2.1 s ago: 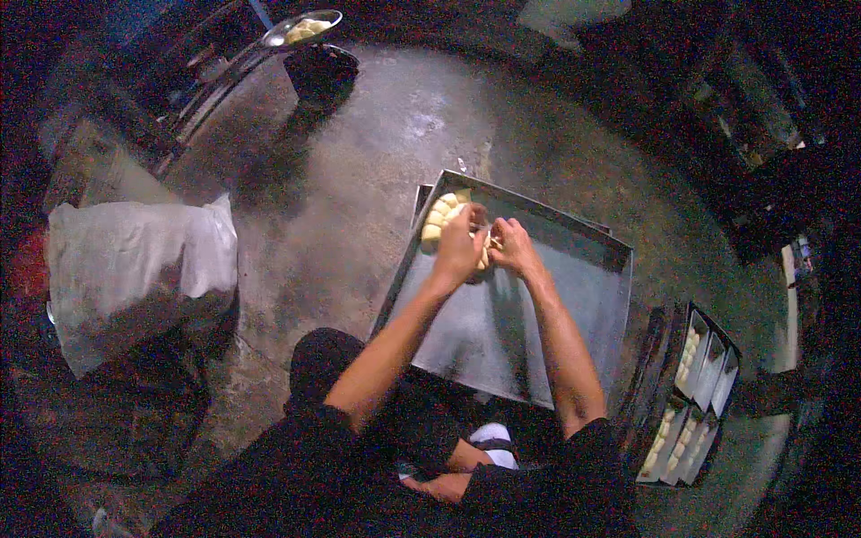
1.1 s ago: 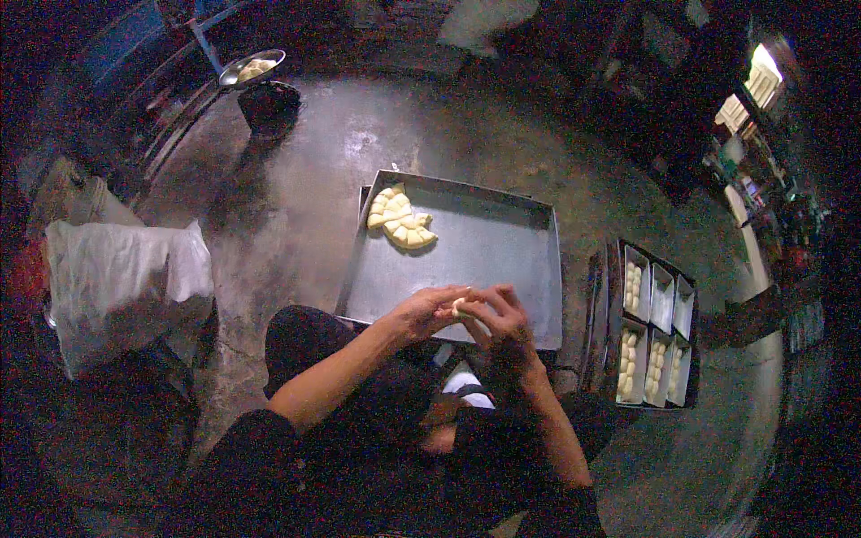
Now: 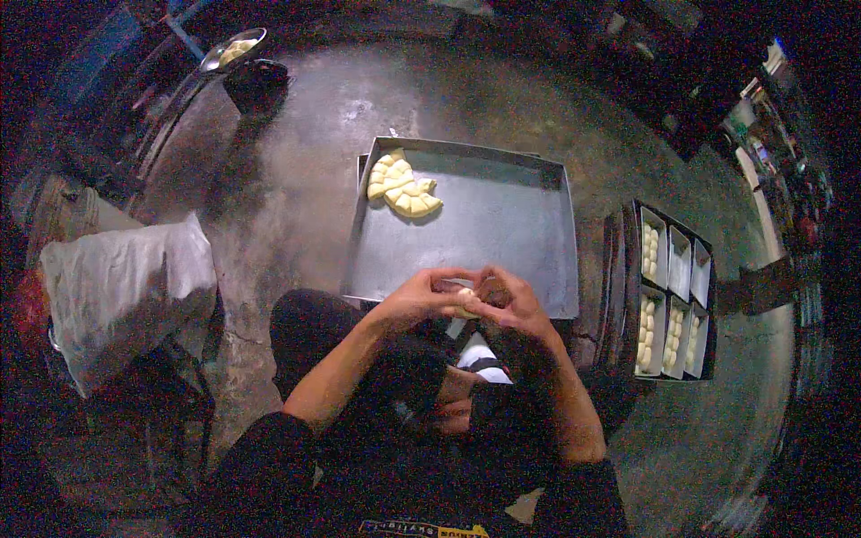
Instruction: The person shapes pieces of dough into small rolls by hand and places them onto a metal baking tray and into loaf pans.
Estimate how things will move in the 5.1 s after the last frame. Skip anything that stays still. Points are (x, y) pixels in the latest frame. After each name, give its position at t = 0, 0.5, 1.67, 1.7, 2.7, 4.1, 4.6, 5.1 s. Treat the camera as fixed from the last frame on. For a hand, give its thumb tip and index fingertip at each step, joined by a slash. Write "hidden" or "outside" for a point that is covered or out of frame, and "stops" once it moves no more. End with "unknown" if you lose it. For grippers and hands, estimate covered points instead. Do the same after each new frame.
pale dough piece: (465, 299) (456, 269) (447, 242) stops
pale dough piece: hidden hidden (470, 215) (479, 218) (468, 287) (446, 230) stops
left hand: (468, 291)/(477, 280) (448, 259)/(456, 256) (428, 233)/(428, 228) (432, 233)/(434, 230) (470, 291)/(468, 280) (429, 237)/(426, 237) (424, 233)/(430, 229) (415, 233)/(423, 230)
right hand: (474, 302)/(472, 291) (445, 298)/(442, 271) (472, 215)/(479, 214) (479, 216)/(485, 214) (482, 282)/(485, 273) (455, 235)/(450, 227) (448, 229)/(456, 214) (425, 194)/(434, 187)

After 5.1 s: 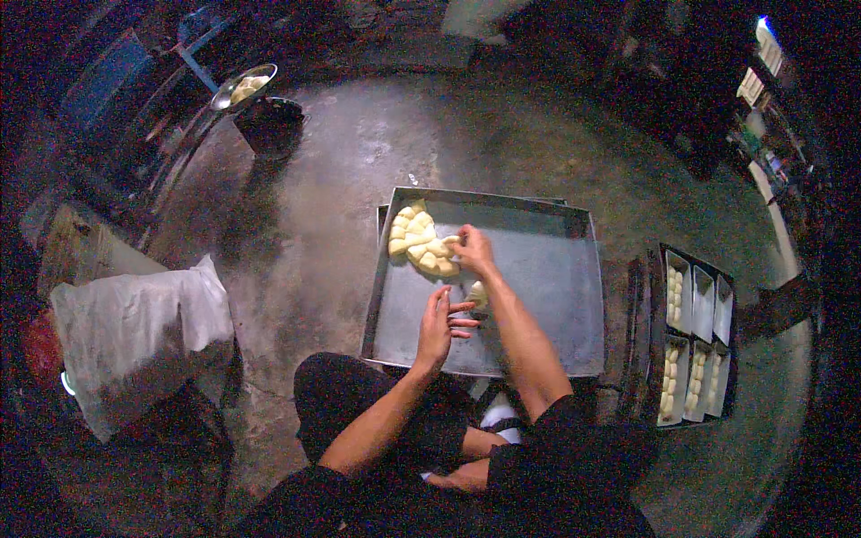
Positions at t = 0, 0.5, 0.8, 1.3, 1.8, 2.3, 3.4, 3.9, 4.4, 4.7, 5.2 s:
pale dough piece: (452, 243) (498, 333) (495, 361) (496, 353) (497, 367) (467, 336) (501, 310) stops
pale dough piece: hidden hidden hidden hidden hidden (449, 268) (453, 271) (493, 327) (499, 354) (500, 354) (494, 359)
left hand: (449, 293)/(456, 287) (485, 315)/(505, 327) (496, 343)/(496, 332) (493, 331)/(499, 334) (506, 369)/(513, 347) (474, 315)/(484, 315) (419, 289)/(432, 286) (484, 313)/(502, 322) (497, 340)/(500, 329) (502, 342)/(500, 332) (491, 327)/(508, 334)
right hand: (457, 243)/(466, 235) (508, 328)/(509, 313) (504, 352)/(514, 346) (509, 349)/(510, 329) (504, 361)/(504, 353) (480, 355)/(475, 334) (447, 265)/(454, 255) (500, 325)/(506, 309) (505, 346)/(513, 338) (515, 344)/(517, 329) (506, 356)/(507, 342)

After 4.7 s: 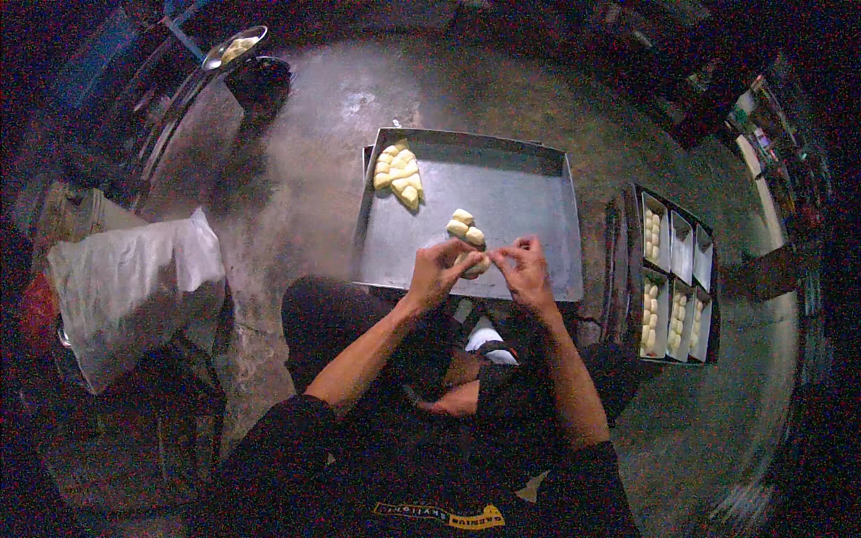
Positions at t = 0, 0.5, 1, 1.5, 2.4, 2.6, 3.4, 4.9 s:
pale dough piece: (475, 264) (470, 268) (467, 273) (483, 225) stops
pale dough piece: hidden hidden hidden (410, 197) (413, 189) (423, 230) (472, 265) (462, 261)
left hand: (477, 260)/(475, 252) (466, 246)/(483, 256) (470, 258)/(475, 252) (441, 223)/(438, 218) (391, 228)/(397, 230) (397, 230)/(406, 233) (466, 249)/(473, 251) (460, 251)/(465, 250)
right hand: (490, 263)/(491, 250) (481, 273)/(482, 259) (479, 266)/(476, 252) (482, 227)/(482, 218) (413, 200)/(416, 191) (426, 229)/(428, 224) (482, 269)/(488, 260) (465, 286)/(457, 267)

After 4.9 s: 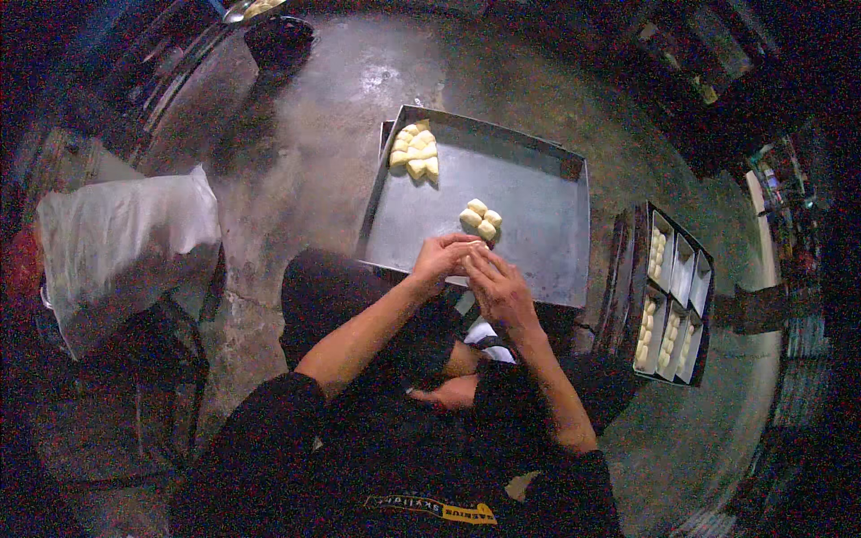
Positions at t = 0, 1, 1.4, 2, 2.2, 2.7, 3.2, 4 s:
pale dough piece: (475, 253) (494, 243) (500, 240) stops
pale dough piece: hidden (431, 167) (429, 153) (480, 241) (491, 284) (496, 251) (484, 259) (488, 267)
pale dough piece: hidden (417, 166) (416, 156) (472, 225) (448, 211) (408, 209) stops
left hand: (472, 242)/(476, 241) (431, 206)/(437, 201) (402, 219)/(409, 223) (459, 220)/(463, 215) (447, 209)/(444, 199) (478, 236)/(486, 255) (493, 265)/(490, 248) (492, 268)/(497, 259)
right hand: (475, 279)/(469, 259) (473, 196)/(476, 187) (411, 173)/(419, 161) (482, 244)/(483, 221) (498, 286)/(489, 268) (497, 259)/(503, 247) (495, 261)/(499, 257) (490, 273)/(497, 268)

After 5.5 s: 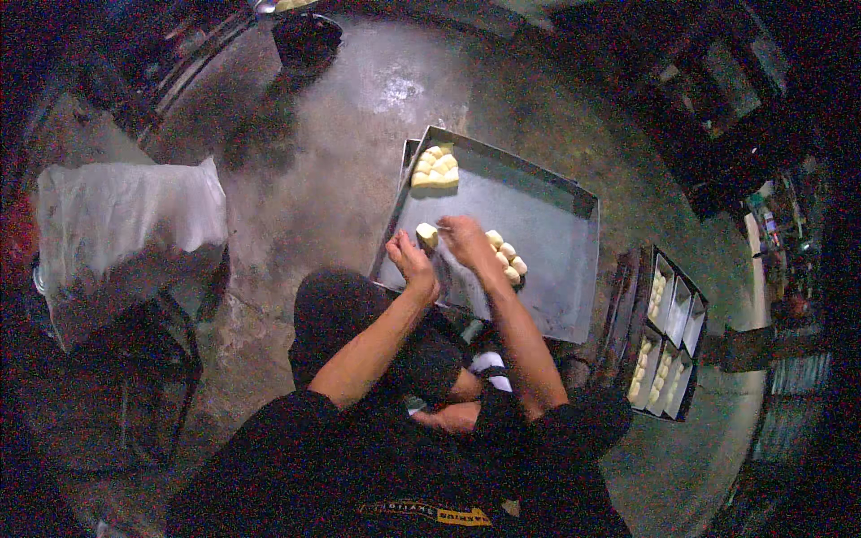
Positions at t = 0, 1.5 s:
pale dough piece: (426, 235) (506, 294)
left hand: (398, 232)/(403, 234) (507, 282)/(503, 279)
right hand: (445, 235)/(442, 226) (524, 293)/(526, 280)

